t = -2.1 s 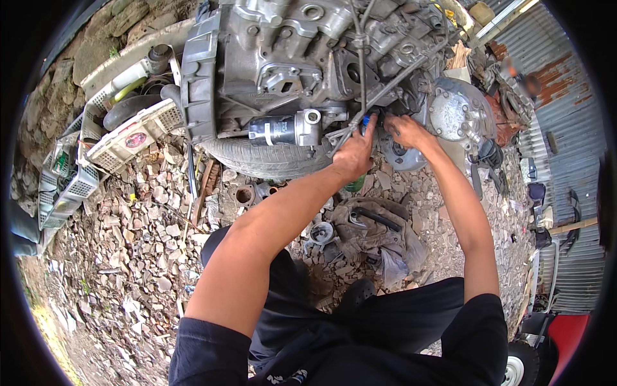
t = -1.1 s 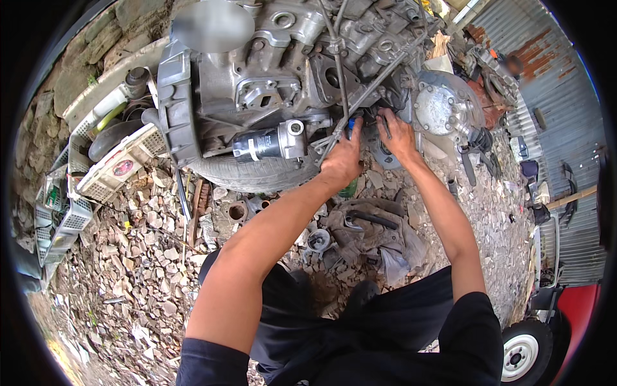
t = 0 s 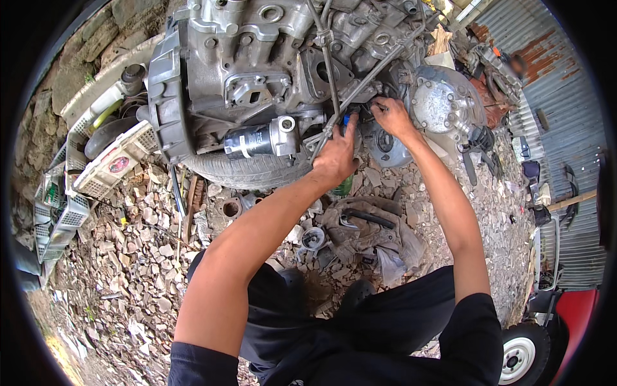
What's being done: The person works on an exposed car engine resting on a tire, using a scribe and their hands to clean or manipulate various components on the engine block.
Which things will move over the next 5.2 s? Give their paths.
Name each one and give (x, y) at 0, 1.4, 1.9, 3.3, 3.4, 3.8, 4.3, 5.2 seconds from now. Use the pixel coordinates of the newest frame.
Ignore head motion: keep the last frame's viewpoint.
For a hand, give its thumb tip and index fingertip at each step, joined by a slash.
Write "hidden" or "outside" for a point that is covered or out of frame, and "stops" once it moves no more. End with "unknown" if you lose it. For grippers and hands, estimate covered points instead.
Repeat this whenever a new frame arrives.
thin gray metal scribe: (380, 106) (386, 110) (378, 106) (377, 120) (379, 117) (374, 124) (361, 115) (363, 114)
right hand: (371, 104)/(374, 101) (377, 108)/(379, 104) (368, 106)/(371, 102) (370, 117)/(373, 107) (369, 116)/(373, 107) (367, 117)/(368, 105) (361, 109)/(360, 104) (362, 107)/(360, 102)

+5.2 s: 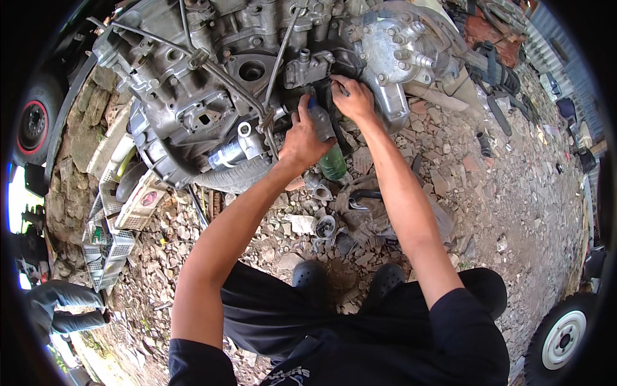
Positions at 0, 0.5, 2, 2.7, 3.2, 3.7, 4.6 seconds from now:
thin gray metal scribe: (342, 88) (350, 83) (335, 86) (341, 95) (333, 101) (342, 86) hidden
left hand: (334, 141)/(306, 93) (335, 142)/(307, 93) (333, 141)/(305, 93) (331, 138)/(295, 94) (332, 140)/(295, 95) (333, 138)/(294, 94) (340, 140)/(307, 93)
right hand: (337, 82)/(335, 77) (339, 78)/(338, 75) (332, 85)/(333, 78) (334, 86)/(334, 83) (330, 91)/(330, 83) (329, 83)/(329, 82) (363, 102)/(354, 88)

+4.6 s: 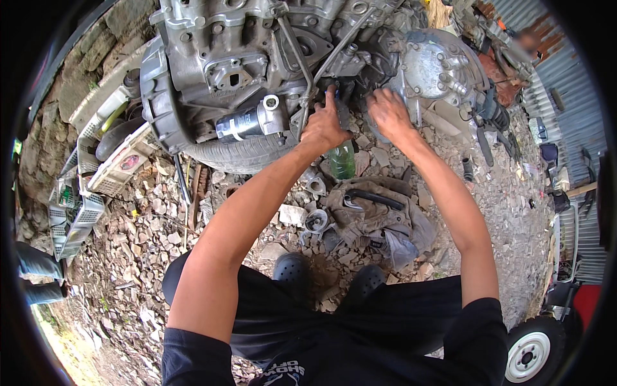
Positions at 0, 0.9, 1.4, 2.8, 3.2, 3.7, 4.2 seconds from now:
right hand: (377, 107)/(372, 92) (378, 112)/(376, 94) (380, 107)/(379, 100) (362, 125)/(361, 113) (359, 128)/(357, 117) (363, 119)/(358, 104) (361, 125)/(351, 113)

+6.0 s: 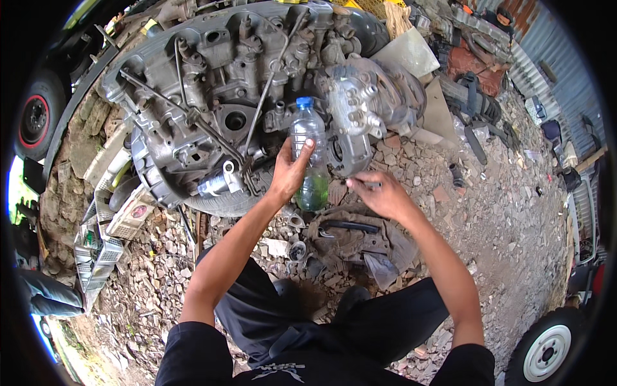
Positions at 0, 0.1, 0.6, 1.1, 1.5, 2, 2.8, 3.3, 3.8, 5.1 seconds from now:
clear plastic bottle with blue cap and green liquid: (308, 156) (305, 156) (288, 141) (279, 176) (298, 134) (307, 126) (329, 89) (356, 73) (330, 79) (264, 127)
thin gray metal scribe: (366, 183) (363, 193) (369, 203) (350, 240) (367, 190) (356, 49) (367, 46) (380, 46) (368, 46) (313, 45)
left hand: (311, 143)/(308, 141) (307, 139)/(293, 139) (292, 119)/(279, 118) (288, 170)/(267, 149) (307, 111)/(284, 112) (313, 98)/(290, 104) (308, 51)/(332, 64) (326, 35)/(350, 43) (315, 41)/(330, 51) (271, 117)/(253, 111)
right hand: (348, 187)/(355, 183) (345, 193)/(352, 192) (355, 202)/(355, 200) (340, 234)/(340, 231) (346, 173)/(344, 164) (336, 38)/(336, 43) (352, 34)/(352, 49) (361, 34)/(359, 46) (360, 34)/(356, 44) (301, 42)/(304, 44)

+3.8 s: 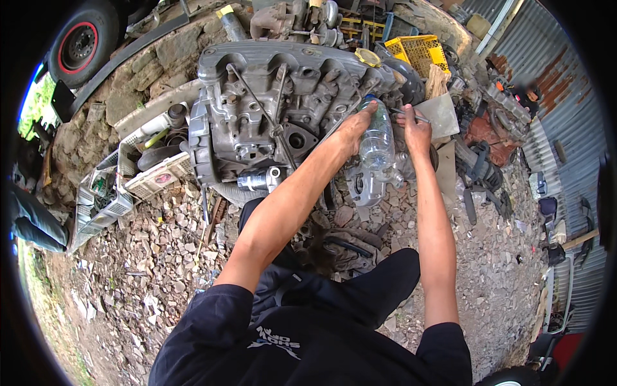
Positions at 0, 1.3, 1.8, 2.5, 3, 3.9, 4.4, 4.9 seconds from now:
clear plastic bottle with blue cap and green liquid: (377, 135) (320, 153) stops
thin gray metal scribe: (410, 115) (373, 102) (378, 100) (380, 102) (379, 104) (380, 96) stops
left hand: (376, 103)/(384, 115) (329, 149)/(313, 137) (335, 148)/(316, 135) (336, 151)/(321, 133) stops
right hand: (408, 105)/(401, 109) (365, 98)/(366, 99) (369, 96)/(369, 94) (367, 99)/(365, 100) (368, 97)/(368, 94) (370, 92)/(370, 95) (369, 91)/(369, 93) (368, 93)/(366, 91)

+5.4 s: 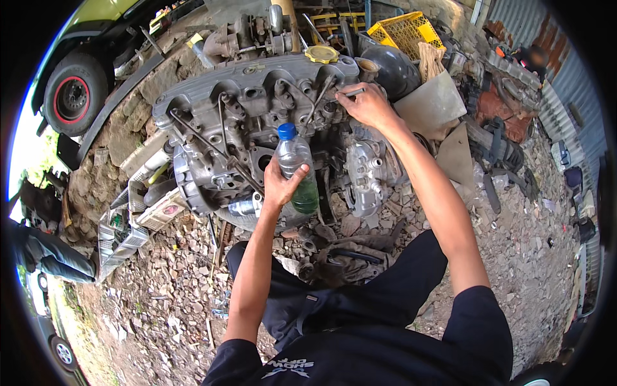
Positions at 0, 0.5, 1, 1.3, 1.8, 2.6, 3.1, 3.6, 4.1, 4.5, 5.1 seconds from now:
thin gray metal scribe: (351, 93) (354, 87) (366, 106) (361, 113) (364, 116) (347, 95) (353, 111) (350, 107) (348, 108) (359, 101) (357, 100)
right hand: (334, 94)/(337, 93) (340, 88)/(347, 94) (348, 100)/(350, 101) (350, 105)/(350, 107) (347, 110)/(344, 112) (326, 96)/(329, 105) (330, 106)/(331, 103) (331, 109)/(332, 104) (330, 109)/(330, 106) (332, 105)/(333, 105) (333, 100)/(332, 99)

